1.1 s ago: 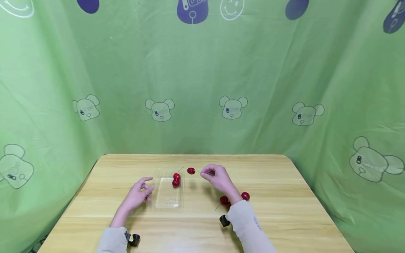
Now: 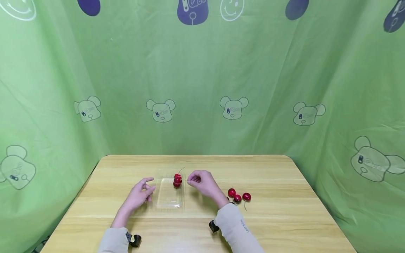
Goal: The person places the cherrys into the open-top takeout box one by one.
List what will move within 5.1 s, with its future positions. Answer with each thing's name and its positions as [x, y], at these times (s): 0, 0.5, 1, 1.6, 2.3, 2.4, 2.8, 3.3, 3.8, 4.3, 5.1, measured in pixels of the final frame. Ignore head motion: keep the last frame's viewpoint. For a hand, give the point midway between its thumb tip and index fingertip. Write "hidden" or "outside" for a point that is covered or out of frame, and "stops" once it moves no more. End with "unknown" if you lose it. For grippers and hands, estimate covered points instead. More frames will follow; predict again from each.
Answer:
red cherry: [178, 181] [176, 183] [176, 185] [175, 185] [177, 186] [177, 186] [177, 188] [177, 189] [176, 190] [177, 191] [176, 197]
right hand: [198, 181] [196, 183] [195, 182] [194, 181] [193, 181] [192, 181] [192, 181] [192, 181] [192, 180] [194, 180] [209, 177]

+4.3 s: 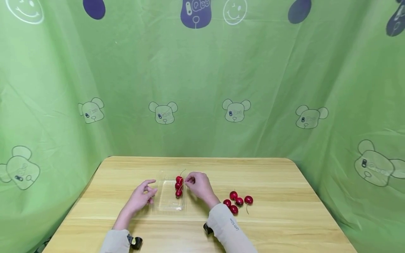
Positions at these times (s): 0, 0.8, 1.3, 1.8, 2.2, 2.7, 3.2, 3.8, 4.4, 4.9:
right hand: [196, 182] [211, 180] [238, 178] [258, 188] [260, 201] [258, 209] [258, 212] [261, 211] [265, 206] [265, 204]

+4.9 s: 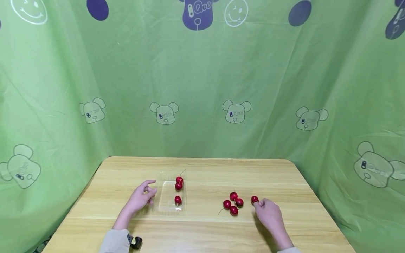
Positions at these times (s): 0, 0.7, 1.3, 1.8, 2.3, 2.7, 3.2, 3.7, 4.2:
red cherry: [255, 200] [249, 191] [245, 188] [238, 186] [229, 186] [221, 187] [207, 186] [195, 186] [186, 187]
right hand: [265, 205] [263, 198] [258, 195] [252, 193] [242, 194] [234, 195] [222, 193] [210, 192] [200, 192]

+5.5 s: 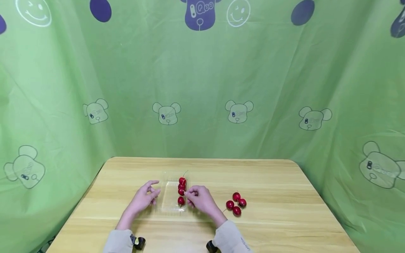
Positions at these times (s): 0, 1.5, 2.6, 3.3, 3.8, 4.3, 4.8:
right hand: [196, 194] [195, 192] [208, 193] [231, 190] [247, 182] [248, 186] [247, 188]

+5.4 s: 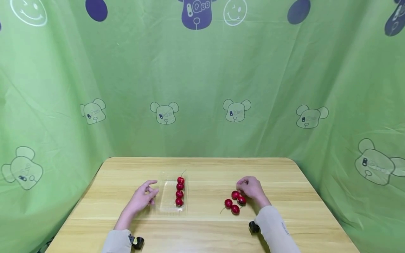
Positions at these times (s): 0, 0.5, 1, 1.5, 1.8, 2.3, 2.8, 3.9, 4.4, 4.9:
red cherry: [241, 200] [239, 195] [232, 193] [230, 191] [228, 188] [223, 187] [216, 186] [192, 184] [181, 181] [178, 179]
right hand: [247, 185] [246, 178] [244, 179] [244, 177] [243, 175] [238, 173] [231, 172] [206, 170] [195, 169] [192, 168]

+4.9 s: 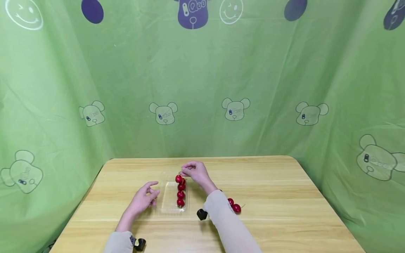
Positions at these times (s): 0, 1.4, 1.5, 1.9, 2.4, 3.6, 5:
red cherry: [178, 179] [176, 184] [175, 185] [171, 186] stops
right hand: [192, 168] [190, 173] [190, 173] [195, 170] [216, 172] [253, 204] [255, 207]

